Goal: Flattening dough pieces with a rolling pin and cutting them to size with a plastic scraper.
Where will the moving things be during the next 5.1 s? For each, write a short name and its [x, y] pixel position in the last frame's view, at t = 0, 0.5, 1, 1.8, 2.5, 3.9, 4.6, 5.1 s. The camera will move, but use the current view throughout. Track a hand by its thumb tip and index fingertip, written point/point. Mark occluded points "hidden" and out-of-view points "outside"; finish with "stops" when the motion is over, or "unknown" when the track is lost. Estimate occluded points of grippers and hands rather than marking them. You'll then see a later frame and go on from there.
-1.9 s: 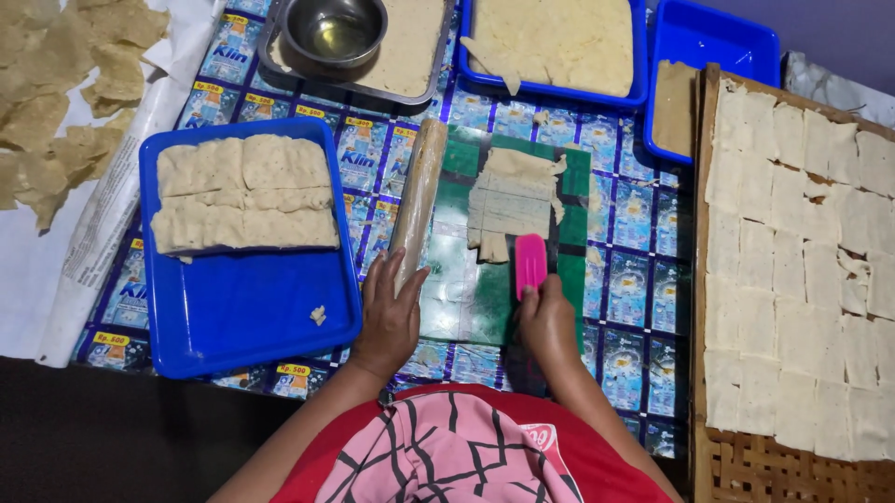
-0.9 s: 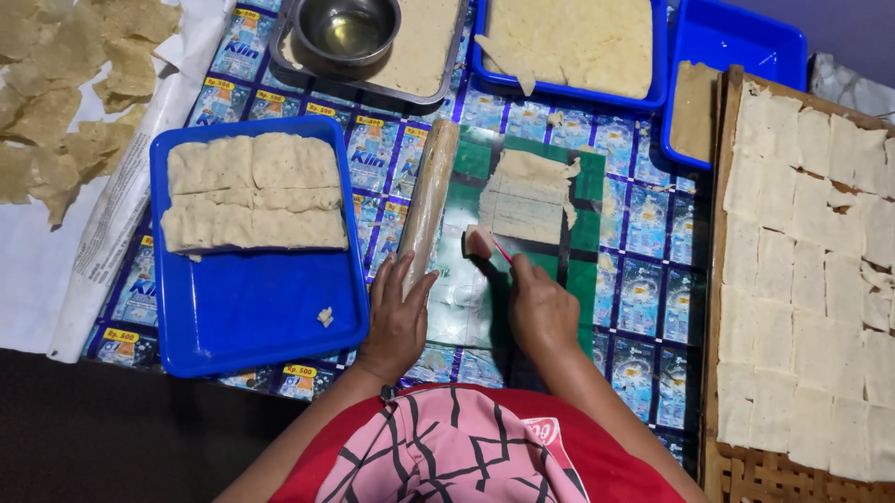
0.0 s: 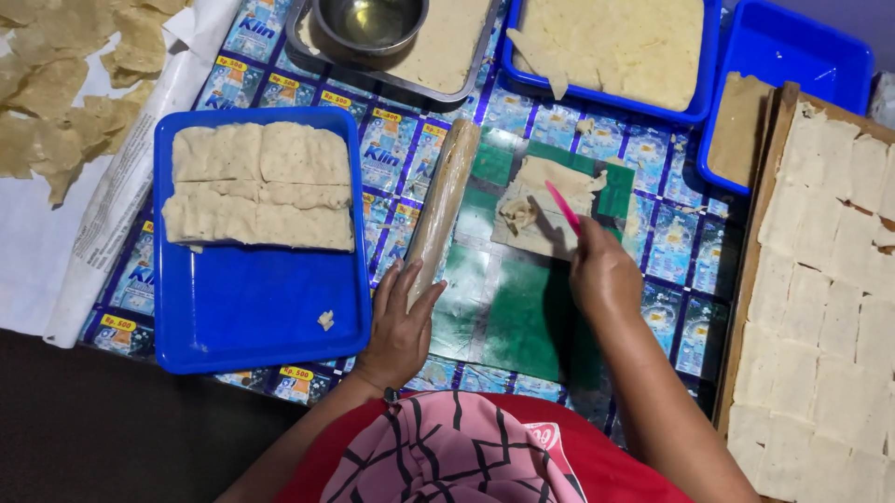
pink plastic scraper: [573, 221] [554, 233] [543, 240] [512, 260] [532, 248] [630, 234] [633, 258] [587, 266]
left hand: [426, 306]/[445, 280] [425, 306]/[444, 280] [424, 308]/[443, 282] [423, 310]/[443, 285] [425, 312]/[444, 285] [426, 309]/[444, 283] [432, 322]/[451, 297] [542, 242]/[553, 228]
right hand: [581, 253]/[577, 225] [556, 257]/[558, 239] [546, 268]/[548, 245] [515, 297]/[520, 261] [563, 277]/[538, 246] [644, 272]/[639, 241] [625, 268]/[623, 274] [583, 277]/[577, 281]

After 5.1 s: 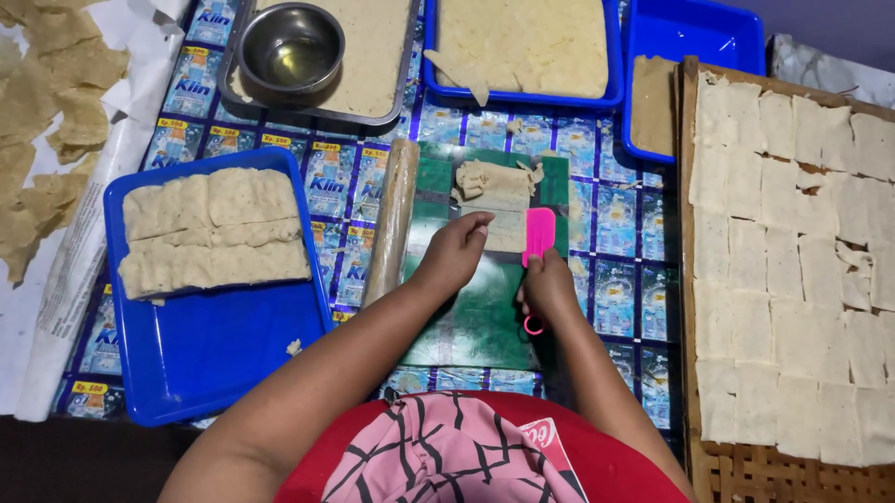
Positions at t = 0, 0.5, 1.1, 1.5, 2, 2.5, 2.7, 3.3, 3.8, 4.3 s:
pink plastic scraper: [538, 251] [482, 245] [533, 258] [552, 271] [552, 271] [552, 271] [552, 271] [552, 271] [552, 271] [545, 277]
rectangular dough piece: [502, 231] [491, 232] [453, 223] [486, 269] [680, 359] outside outside outside outside hidden
left hand: [486, 233]/[494, 220] [470, 204]/[485, 219] [439, 216]/[437, 206] [480, 256]/[481, 239] [519, 321]/[515, 281] [496, 332]/[496, 297] [492, 334]/[492, 300] [486, 337]/[484, 304] [467, 329]/[467, 301] [435, 330]/[416, 289]
right hand: [533, 260]/[531, 267] [485, 272]/[492, 270] [537, 276]/[543, 268] [528, 249]/[477, 252] [730, 351]/[676, 334] outside outside outside [779, 334]/[768, 316] [551, 301]/[564, 296]

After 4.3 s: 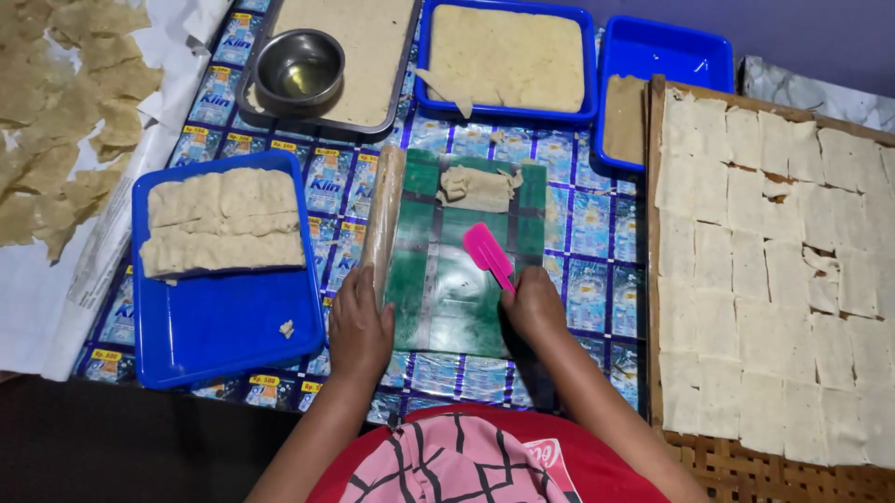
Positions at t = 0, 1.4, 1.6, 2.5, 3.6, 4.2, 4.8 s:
wooden rolling pin: [380, 231] [380, 231] [380, 231] [468, 198] [462, 206] [467, 239] [444, 234]
pink plastic scraper: [498, 268] [486, 210] [487, 226] hidden [577, 255] stops
flattened dough sheet: [478, 189] [449, 202] [458, 208] stops
left hand: [389, 310]/[370, 270] [382, 277]/[359, 244] [384, 278]/[358, 243] [441, 204]/[438, 179] [422, 177]/[422, 148] [430, 250]/[426, 218] [439, 233]/[446, 200]
right hand: [508, 294]/[521, 290] [522, 207]/[495, 208] [521, 237]/[494, 220] [508, 183]/[522, 197] [503, 195]/[505, 174] [501, 259]/[507, 220] [481, 297]/[488, 254]

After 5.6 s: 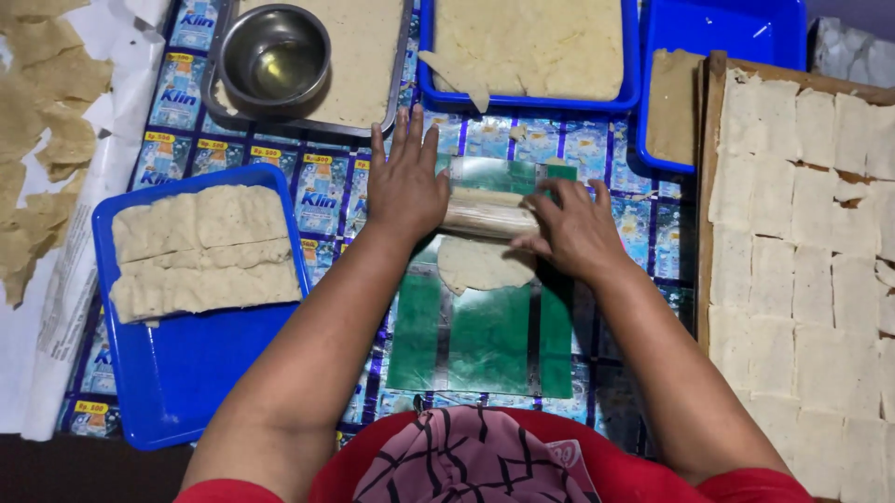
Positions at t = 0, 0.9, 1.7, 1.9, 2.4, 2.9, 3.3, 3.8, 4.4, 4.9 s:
wooden rolling pin: [488, 218] [477, 225] [474, 246] [484, 244] [475, 279] [487, 323] [381, 240] [372, 240] [369, 239] [365, 241]
pink plastic scraper: [616, 266] [616, 266] [616, 266] [616, 266] [616, 266] [616, 266] [609, 269] [603, 269] [557, 274] [470, 271]
left hand: [447, 170]/[438, 131] [436, 187]/[427, 153] [435, 217]/[420, 188] [441, 181]/[417, 150] [432, 255]/[424, 217] [421, 333]/[429, 302] [385, 312]/[361, 277] [376, 326]/[383, 302] stops
right hand: [522, 232]/[527, 194] [515, 195]/[529, 158] [519, 229]/[527, 200] [523, 184]/[536, 159] [515, 259]/[517, 222] [587, 298]/[579, 286] [601, 287]/[618, 284] [613, 276]/[607, 270] [564, 277]/[564, 278] [477, 273]/[476, 273]

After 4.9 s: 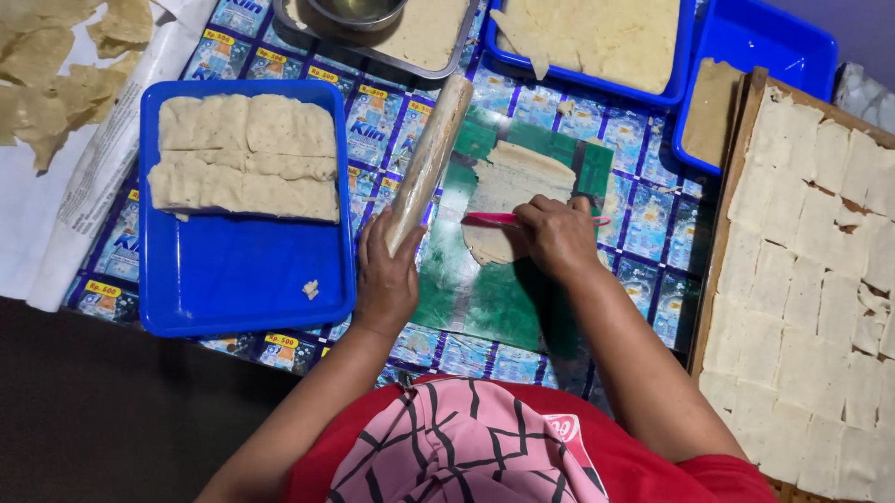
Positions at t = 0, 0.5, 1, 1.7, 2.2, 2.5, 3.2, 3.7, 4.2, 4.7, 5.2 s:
pink plastic scraper: [513, 219] [553, 299] [557, 296] [567, 245] [643, 212] [636, 218] [596, 199] [523, 178] [532, 293] [488, 274] [480, 278]
right hand: [520, 222]/[519, 222] [551, 312]/[561, 317] [549, 310]/[559, 317] [561, 252]/[570, 257] [648, 225]/[649, 220] [639, 230]/[640, 227] [602, 206]/[601, 204] [529, 194]/[528, 181] [527, 310]/[542, 316] [483, 287]/[494, 291] [473, 291]/[486, 295]

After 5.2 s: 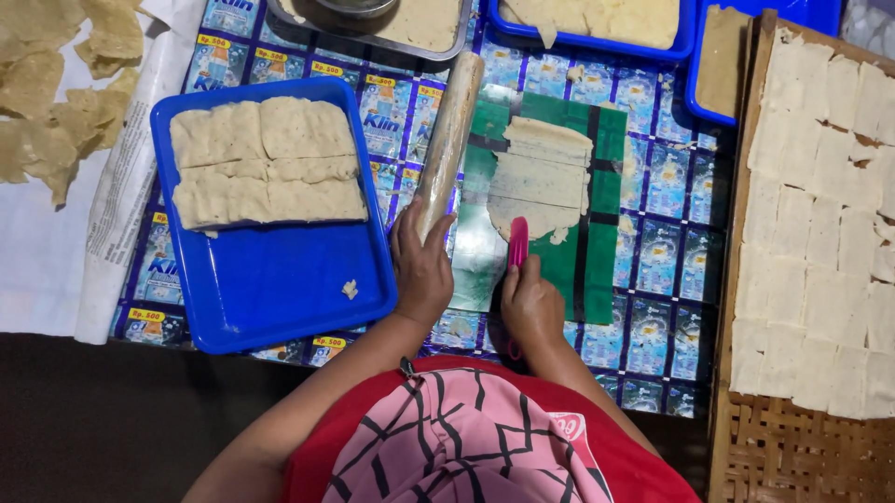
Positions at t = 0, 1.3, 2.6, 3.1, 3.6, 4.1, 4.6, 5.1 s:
pink plastic scraper: [517, 258] [516, 199] [583, 261] [554, 260] [507, 244] [515, 248] [515, 241] [530, 211]
right hand: [512, 272]/[523, 274] [512, 207]/[521, 215] [578, 266]/[580, 274] [549, 271]/[557, 278] [502, 273]/[511, 262] [510, 261]/[516, 254] [539, 269]/[527, 246] [543, 214]/[533, 210]

